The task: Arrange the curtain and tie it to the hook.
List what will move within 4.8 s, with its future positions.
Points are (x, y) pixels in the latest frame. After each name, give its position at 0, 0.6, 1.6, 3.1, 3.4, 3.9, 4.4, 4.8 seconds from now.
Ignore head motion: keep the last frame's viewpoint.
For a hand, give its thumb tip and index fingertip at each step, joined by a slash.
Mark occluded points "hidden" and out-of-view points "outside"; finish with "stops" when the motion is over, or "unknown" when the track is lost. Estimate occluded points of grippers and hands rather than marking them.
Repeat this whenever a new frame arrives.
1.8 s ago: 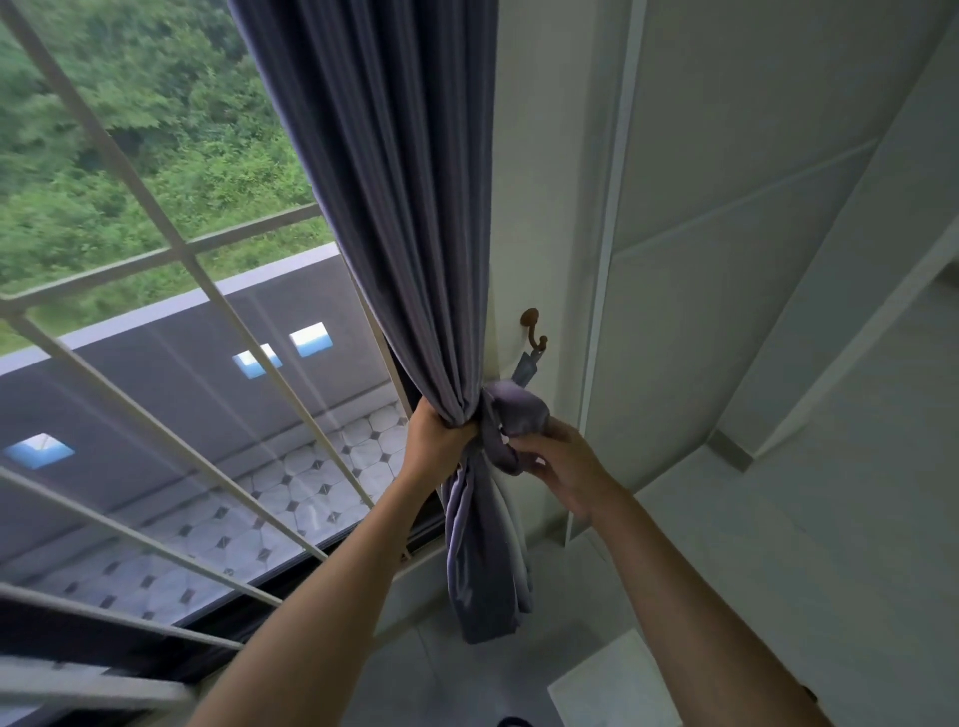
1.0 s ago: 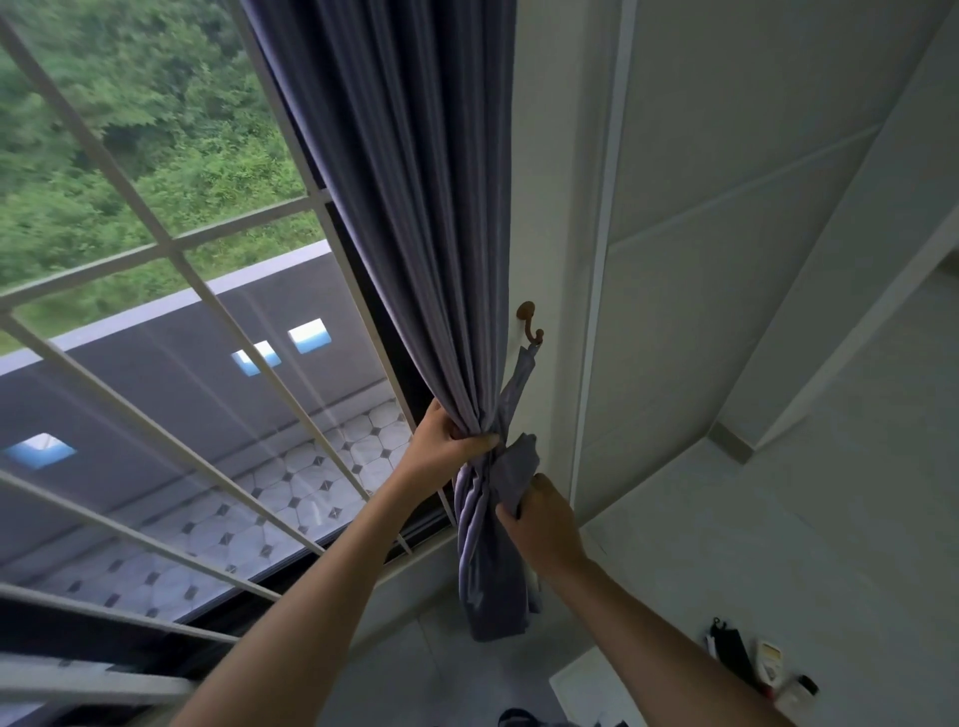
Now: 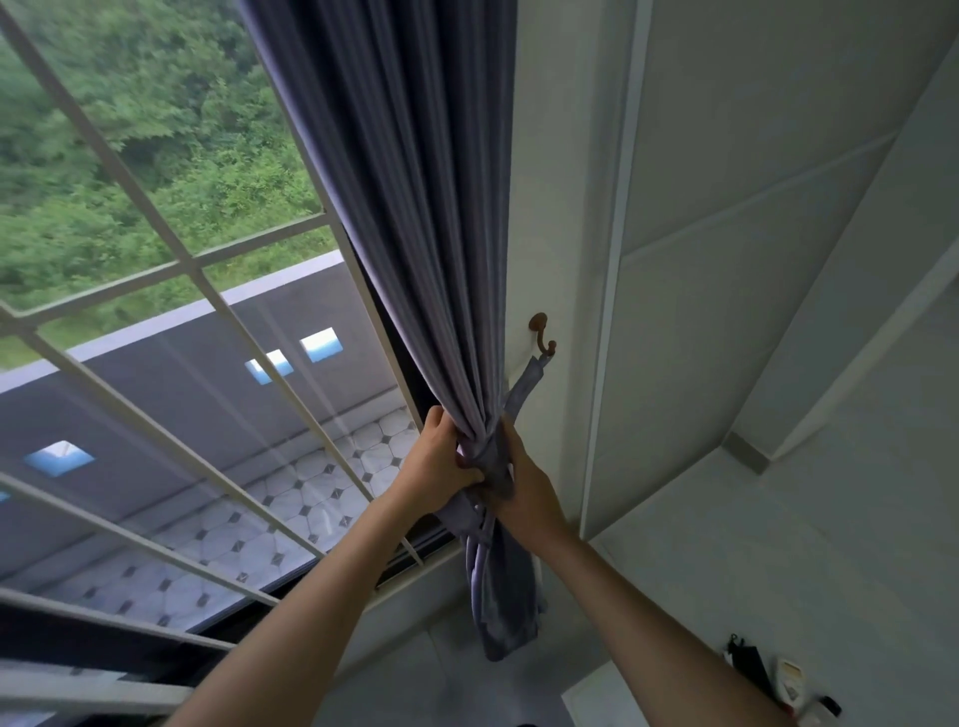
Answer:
purple curtain: (445, 277) (433, 273) (451, 266) (468, 266) (462, 272) (444, 270) (438, 258) (436, 257)
purple fabric tieback: (487, 457) (478, 444) (504, 455) (516, 461) (508, 456) (522, 433) stops
left hand: (482, 471)/(470, 410) (438, 444)/(453, 424) (469, 432)/(485, 423) (481, 430)/(488, 431) (518, 475)/(503, 429) (509, 449)/(493, 435) (506, 446)/(494, 426) (509, 447)/(495, 425)
right hand: (469, 478)/(497, 410) (480, 458)/(499, 410) (502, 469)/(509, 427) (510, 469)/(514, 445) (506, 471)/(506, 441) (545, 489)/(511, 445) (502, 397)/(516, 391) (500, 382)/(509, 373)

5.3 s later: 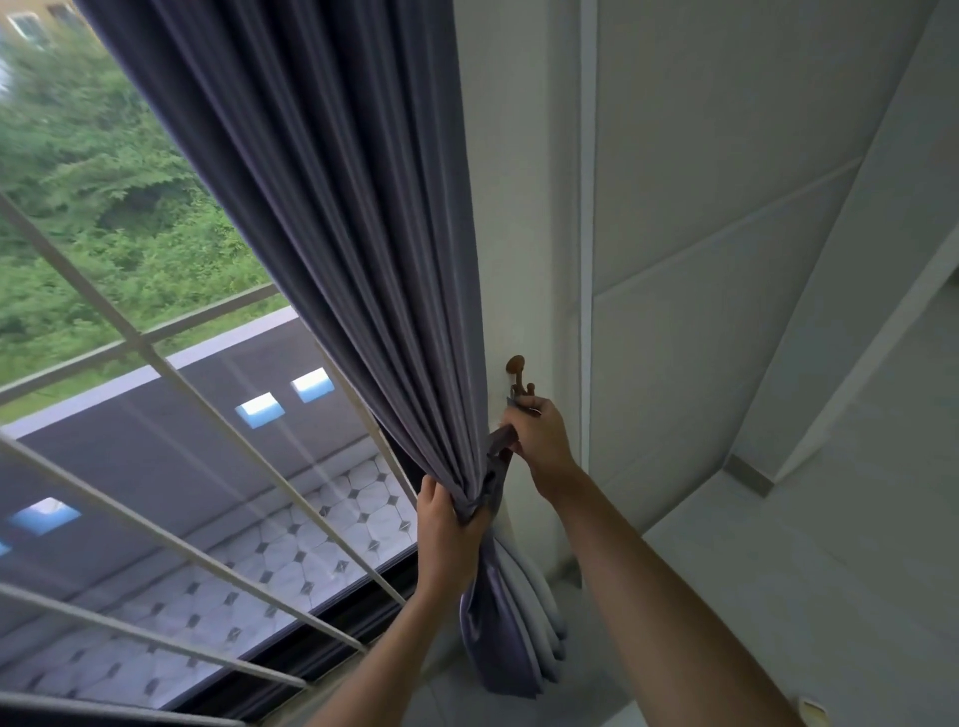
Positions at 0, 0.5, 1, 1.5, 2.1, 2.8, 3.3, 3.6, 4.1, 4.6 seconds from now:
purple curtain: (402, 307) (416, 310) (440, 315) (437, 317) (425, 323) (457, 330) (457, 332) (452, 336) (459, 347) (467, 339)
purple fabric tieback: (496, 468) (499, 468) (505, 464) (503, 468) (486, 487) stops
left hand: (484, 501)/(465, 473) (499, 486)/(477, 458) (507, 482)/(488, 455) (504, 483)/(484, 455) (473, 534)/(463, 511) (496, 531)/(479, 543) (503, 544)/(482, 548) (492, 518)/(464, 504) (457, 538)/(463, 541) (448, 546)/(448, 549)
right hand: (505, 417)/(510, 405) (523, 411)/(513, 410) (537, 402)/(531, 404) (531, 394)/(522, 413) (510, 520)/(506, 528) (514, 522)/(528, 527) (524, 522)/(544, 540) (537, 509)/(541, 514) (522, 527)/(519, 505) (496, 536)/(515, 551)

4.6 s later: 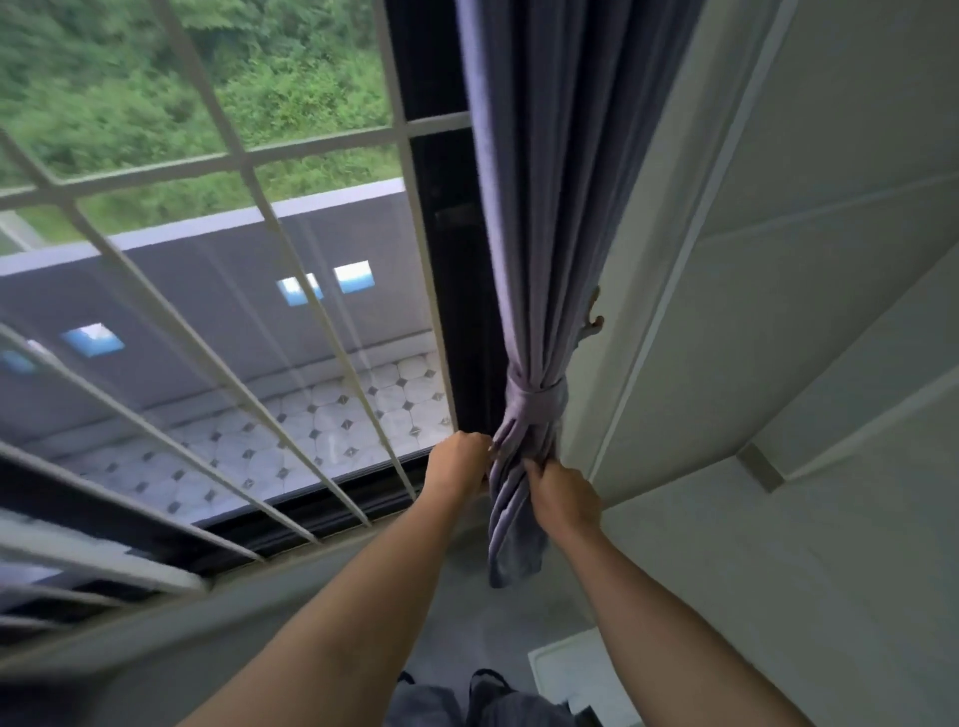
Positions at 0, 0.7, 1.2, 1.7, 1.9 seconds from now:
left hand: (481, 452)/(479, 455) outside unknown
right hand: (530, 455)/(541, 472) outside unknown

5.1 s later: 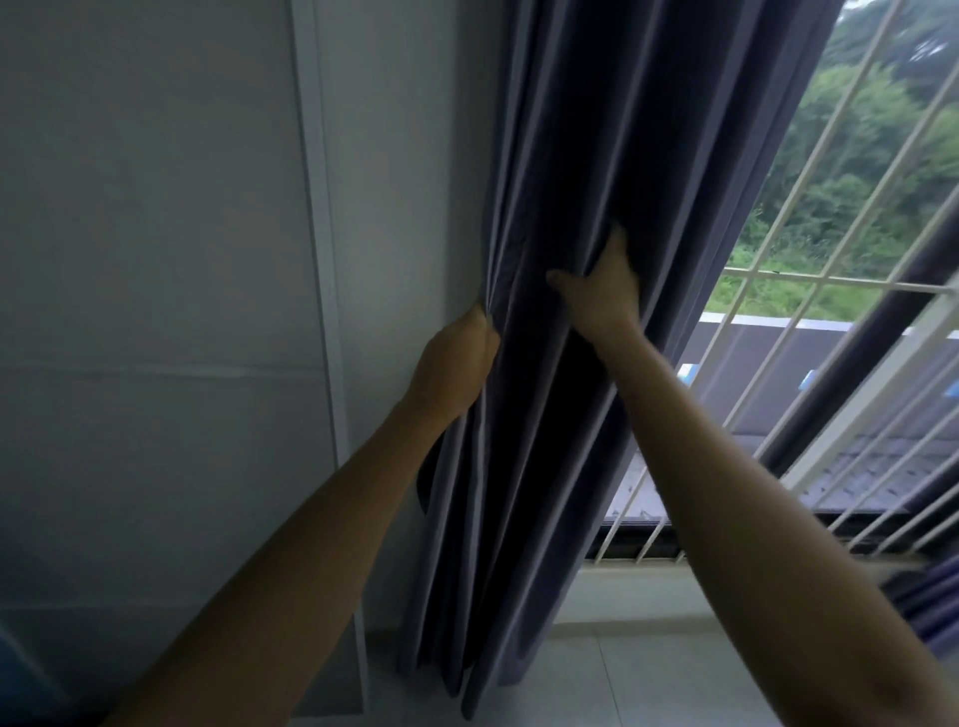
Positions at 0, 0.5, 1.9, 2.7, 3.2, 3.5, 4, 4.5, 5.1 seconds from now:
purple curtain: (569, 315) (588, 319) (581, 324) (584, 327) (569, 319) (579, 320) (574, 320) (586, 328) (588, 333)
left hand: (484, 321)/(486, 330) (500, 324)/(507, 348) (514, 369)/(499, 379) (554, 383)/(520, 404) (509, 372)/(496, 381) (506, 365)/(495, 394) (508, 370)/(499, 396) (526, 374)/(517, 411) (560, 383)/(525, 386)
right hand: (556, 270)/(608, 218) (519, 469)/(510, 454) (584, 361)/(606, 309) (509, 490)/(498, 468) (594, 308)/(601, 264) (685, 191)/(783, 122) (579, 352)/(591, 311) (528, 479)/(530, 421) (520, 499)/(524, 437)

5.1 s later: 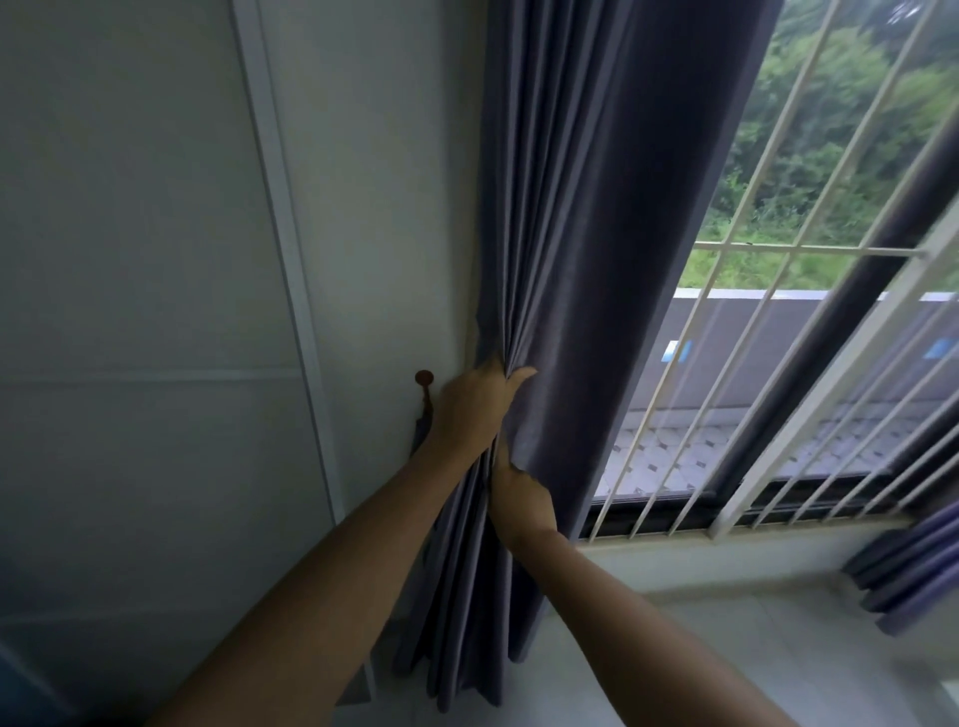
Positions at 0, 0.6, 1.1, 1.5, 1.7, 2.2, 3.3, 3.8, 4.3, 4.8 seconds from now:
purple curtain: (562, 315) (565, 312) (549, 303) (523, 314) (523, 316) (531, 320) (536, 324) (528, 337) (530, 338) (538, 335)
left hand: (535, 366)/(502, 372) (517, 360)/(485, 397) (517, 357)/(487, 392) (515, 347)/(503, 376) (530, 349)/(516, 377) (556, 354)/(525, 379) (566, 346)/(545, 347) (545, 412)/(551, 402) (532, 421)/(521, 398) (548, 418)/(541, 416)
right hand: (505, 484)/(505, 422) (651, 215)/(729, 157) (582, 386)/(571, 379) (530, 459)/(516, 415) (530, 467)/(506, 417) (493, 439)/(539, 388) (571, 477)/(558, 474) (568, 474)/(542, 435) (585, 500)/(558, 491) (583, 496)/(565, 495)

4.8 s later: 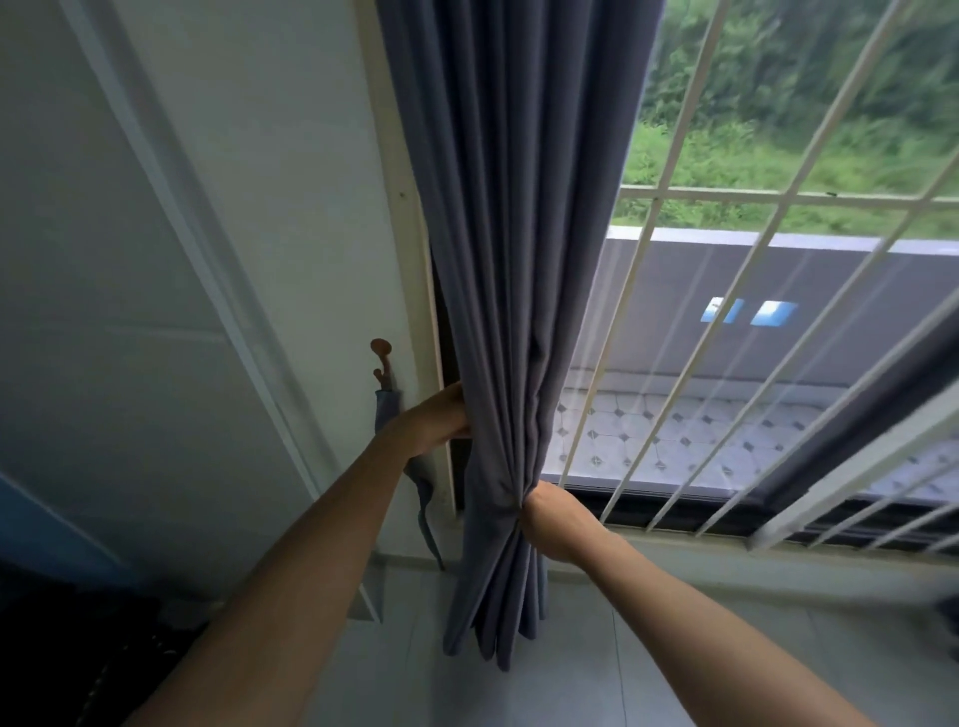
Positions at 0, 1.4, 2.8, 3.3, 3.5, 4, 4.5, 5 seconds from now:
purple curtain: (509, 307) (485, 321) (489, 333) (493, 328) (492, 319) (495, 310) stops
left hand: (499, 415)/(499, 408) (497, 459)/(483, 422) (461, 447)/(452, 448) (470, 445)/(463, 423) (470, 438)/(458, 435) (469, 431)/(456, 442) (464, 433)/(460, 432) (454, 443)/(454, 436)
right hand: (534, 511)/(518, 503) (504, 481)/(499, 447) (473, 466)/(475, 447) (475, 465)/(480, 454) (473, 459)/(477, 451) (484, 467)/(487, 453) (469, 456)/(483, 452) (469, 455)/(481, 451)

